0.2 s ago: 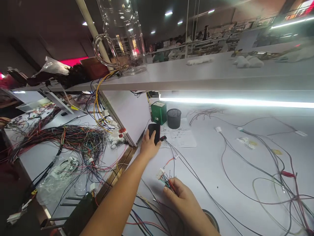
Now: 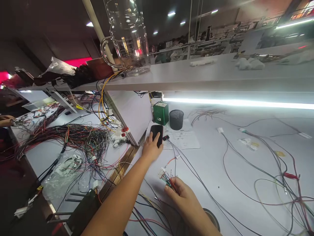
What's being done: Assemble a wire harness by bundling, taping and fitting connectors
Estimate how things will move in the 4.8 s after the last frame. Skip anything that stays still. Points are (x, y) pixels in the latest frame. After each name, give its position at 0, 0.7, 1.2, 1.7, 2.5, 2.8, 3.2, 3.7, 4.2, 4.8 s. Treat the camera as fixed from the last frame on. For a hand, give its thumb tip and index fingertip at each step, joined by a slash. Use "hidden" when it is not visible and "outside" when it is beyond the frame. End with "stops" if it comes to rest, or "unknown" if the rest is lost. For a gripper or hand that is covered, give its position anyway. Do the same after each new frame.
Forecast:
small black plug with thin wires: (166, 138) (166, 138) (161, 155) (154, 155) stops
left hand: (162, 145)/(158, 133) (160, 146)/(158, 135) (165, 140)/(168, 132) (161, 137)/(154, 127) (161, 166)/(165, 169) (158, 170)/(163, 173) (158, 169)/(162, 177) (159, 171)/(161, 174) (161, 170)/(165, 177) (156, 167)/(166, 174)
right hand: (166, 185)/(168, 189) (166, 186)/(168, 190) (166, 186)/(169, 190) (166, 186)/(168, 189) (166, 188)/(167, 190) (163, 190)/(166, 191) (171, 180)/(169, 186) (170, 191)/(168, 193) (166, 189)/(163, 191) (169, 187)/(169, 192)

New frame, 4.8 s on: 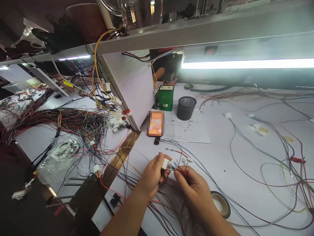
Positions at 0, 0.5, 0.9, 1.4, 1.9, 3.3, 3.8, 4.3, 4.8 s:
multicolored wire harness with white connector: (173, 173) (175, 178) (172, 183) (173, 180) (172, 177) stops
left hand: (162, 153)/(171, 159) (161, 163)/(161, 168) (152, 154)/(162, 156) (156, 154)/(158, 162) (155, 151)/(158, 159) (169, 160)/(171, 166) (167, 157)/(171, 165) (163, 154)/(169, 162) (167, 156)/(171, 163)
right hand: (176, 172)/(175, 177) (181, 171)/(179, 178) (176, 188)/(176, 195) (179, 185)/(176, 188) (180, 179)/(175, 181) (179, 170)/(178, 172) (179, 171)/(177, 173) (179, 174)/(179, 178) (179, 174)/(180, 177)

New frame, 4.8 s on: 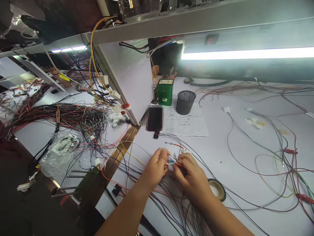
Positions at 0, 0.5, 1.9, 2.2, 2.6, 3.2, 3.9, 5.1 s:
multicolored wire harness with white connector: (173, 168) (172, 167) (181, 173) (181, 176) (178, 174) (179, 173) (176, 165) (174, 167)
left hand: (166, 149)/(169, 156) (168, 152)/(171, 157) (166, 152)/(165, 158) (169, 155)/(170, 159) (169, 155)/(170, 153) (165, 150)/(172, 154) (171, 158)/(171, 154) (171, 160)/(170, 155)
right hand: (177, 165)/(178, 168) (175, 166)/(173, 168) (188, 153)/(180, 150) (183, 158)/(175, 156) (177, 163)/(169, 162) (179, 158)/(179, 165) (179, 158)/(180, 161) (179, 164)/(178, 166)

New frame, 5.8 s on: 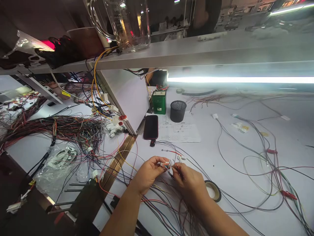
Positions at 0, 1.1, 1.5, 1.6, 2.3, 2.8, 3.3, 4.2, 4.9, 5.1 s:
multicolored wire harness with white connector: (170, 174) (170, 176) (170, 177) (170, 178) (174, 180) (170, 181) (168, 178) (167, 179) stops
left hand: (167, 168)/(167, 164) (169, 172)/(171, 166) (167, 171)/(171, 166) (168, 172)/(172, 166) (162, 163)/(162, 161) (164, 163)/(165, 171) (160, 157)/(165, 163) (163, 158)/(167, 165) stops
right hand: (176, 169)/(174, 169) (173, 172)/(170, 171) (173, 173)/(170, 172) (173, 173)/(170, 171) (175, 169)/(172, 170) (169, 175)/(172, 184) (171, 176)/(172, 179) (170, 176)/(172, 180) (169, 177)/(169, 181) (168, 176)/(168, 180)

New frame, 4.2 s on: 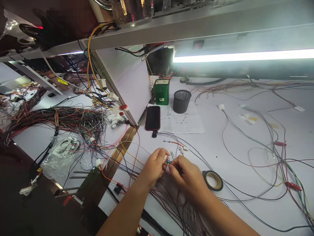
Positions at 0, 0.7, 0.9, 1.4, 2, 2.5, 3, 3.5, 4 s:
multicolored wire harness with white connector: (169, 169) (168, 168) (167, 169) (175, 169) (175, 171) (177, 171) (175, 170) (175, 169) (172, 169)
left hand: (164, 148)/(169, 155) (167, 151)/(170, 158) (166, 149)/(169, 156) (168, 151)/(170, 157) (170, 155)/(172, 155) (170, 154)/(171, 156) (169, 152)/(170, 155) (169, 151)/(168, 157) (163, 148)/(168, 155)
right hand: (172, 166)/(173, 170) (170, 167)/(170, 170) (169, 166)/(170, 169) (175, 158)/(172, 159) (175, 159)/(172, 158) (178, 156)/(177, 156) (174, 159)/(174, 161) (174, 160)/(174, 161) (174, 167)/(177, 173)

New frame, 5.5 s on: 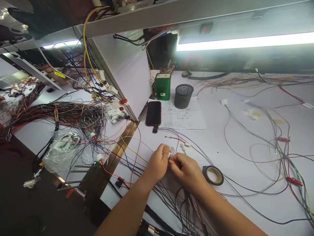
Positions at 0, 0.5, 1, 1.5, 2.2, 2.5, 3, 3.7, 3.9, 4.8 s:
multicolored wire harness with white connector: (170, 165) (170, 164) (172, 165) (173, 164) (171, 166) (170, 166) (170, 166) (183, 184) (188, 205) (188, 222)
left hand: (167, 146)/(170, 153) (165, 144)/(168, 152) (172, 152)/(174, 154) (165, 144)/(167, 152) (164, 145)/(168, 152) (166, 146)/(170, 152) (166, 145)/(170, 153) (163, 145)/(162, 148) (151, 144)/(159, 151) (158, 150)/(164, 157)
right hand: (172, 163)/(172, 166) (173, 158)/(171, 157) (174, 156)/(168, 150) (176, 157)/(176, 161) (175, 162)/(177, 166) (173, 162)/(174, 166) (172, 160)/(171, 163) (183, 147)/(181, 140) (191, 160)/(186, 149) (175, 189)/(167, 176)

